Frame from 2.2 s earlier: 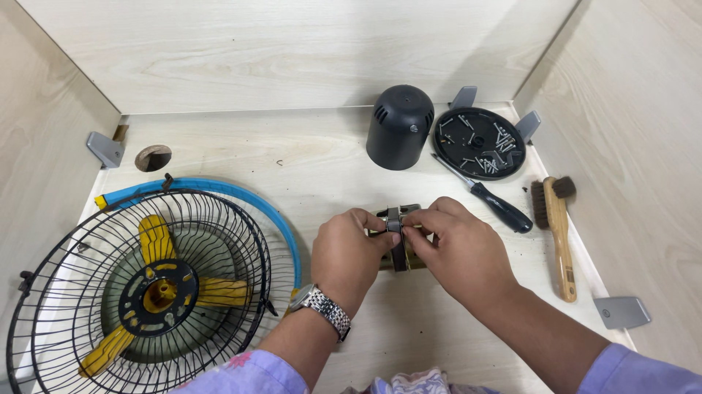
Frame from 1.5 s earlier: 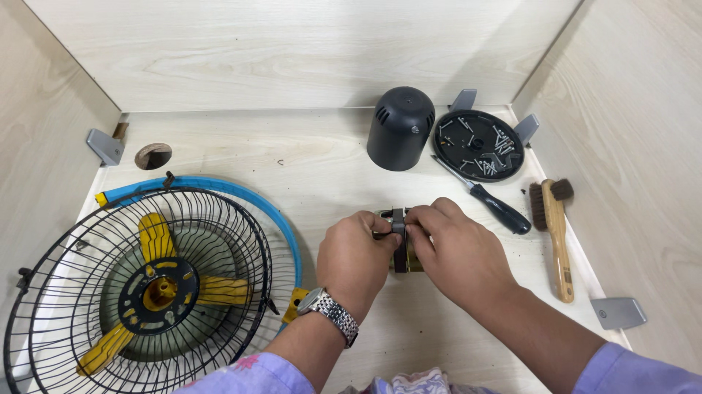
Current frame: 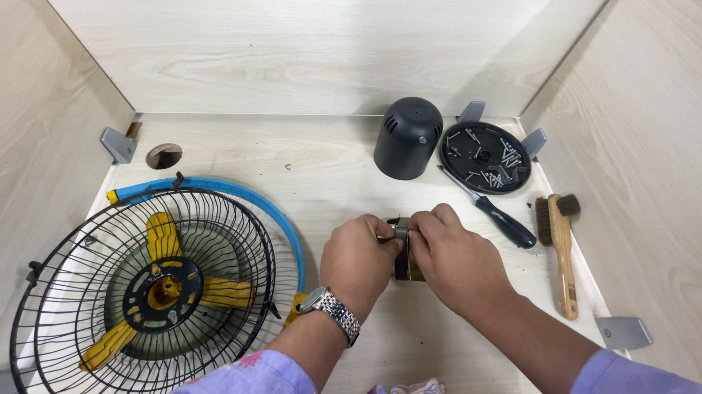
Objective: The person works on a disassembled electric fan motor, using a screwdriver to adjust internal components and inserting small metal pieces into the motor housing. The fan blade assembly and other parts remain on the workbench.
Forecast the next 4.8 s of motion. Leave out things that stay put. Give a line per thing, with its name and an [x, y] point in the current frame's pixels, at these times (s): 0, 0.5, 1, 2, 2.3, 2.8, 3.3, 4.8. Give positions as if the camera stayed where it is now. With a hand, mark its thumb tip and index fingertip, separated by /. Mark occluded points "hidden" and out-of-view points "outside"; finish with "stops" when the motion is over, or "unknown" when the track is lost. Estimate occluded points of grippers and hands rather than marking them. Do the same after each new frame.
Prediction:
left hand: [400, 242]/[390, 240] [402, 243]/[390, 238] [401, 242]/[389, 239] [403, 244]/[391, 239] [401, 245]/[389, 240] [413, 247]/[393, 237] [407, 247]/[393, 239] [414, 248]/[392, 239]

